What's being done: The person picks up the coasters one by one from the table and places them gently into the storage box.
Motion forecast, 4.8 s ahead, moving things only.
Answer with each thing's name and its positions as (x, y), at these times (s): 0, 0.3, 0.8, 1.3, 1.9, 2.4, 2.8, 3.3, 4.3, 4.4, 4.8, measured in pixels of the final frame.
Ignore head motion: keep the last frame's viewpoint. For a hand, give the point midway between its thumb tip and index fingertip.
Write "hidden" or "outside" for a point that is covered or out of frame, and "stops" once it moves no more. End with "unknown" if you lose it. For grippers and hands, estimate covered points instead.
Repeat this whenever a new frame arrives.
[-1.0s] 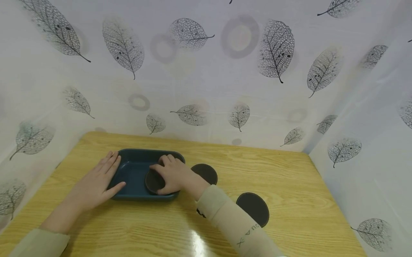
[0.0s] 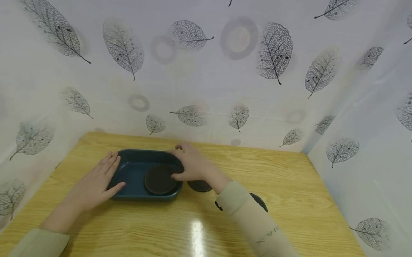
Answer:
round dark coaster: (202, 179) (202, 179) (202, 179) (202, 179) (201, 178) (201, 178) (202, 177) (201, 169) (185, 160) (181, 161) (165, 165)
right hand: (169, 164) (183, 161) (195, 166) (195, 174) (194, 178) (194, 179) (194, 178) (196, 169) (180, 162) (176, 162) (160, 167)

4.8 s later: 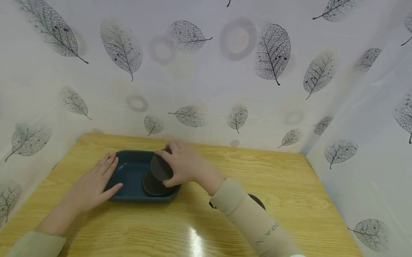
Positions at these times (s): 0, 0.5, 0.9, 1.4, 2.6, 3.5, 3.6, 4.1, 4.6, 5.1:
round dark coaster: (164, 166) (156, 175) (156, 179) stops
right hand: (159, 168) (151, 177) (149, 179) (149, 181) (174, 176) (208, 185) (212, 186) (231, 196) (237, 207) (239, 211)

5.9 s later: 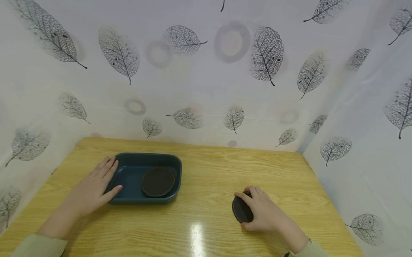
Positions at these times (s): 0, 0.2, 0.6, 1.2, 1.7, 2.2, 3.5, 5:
round dark coaster: (247, 209) (245, 207) (237, 195) (222, 182) (206, 174) (191, 168) (157, 177) (158, 181)
right hand: (237, 209) (236, 206) (229, 195) (214, 183) (199, 175) (183, 171) (150, 180) (160, 176)

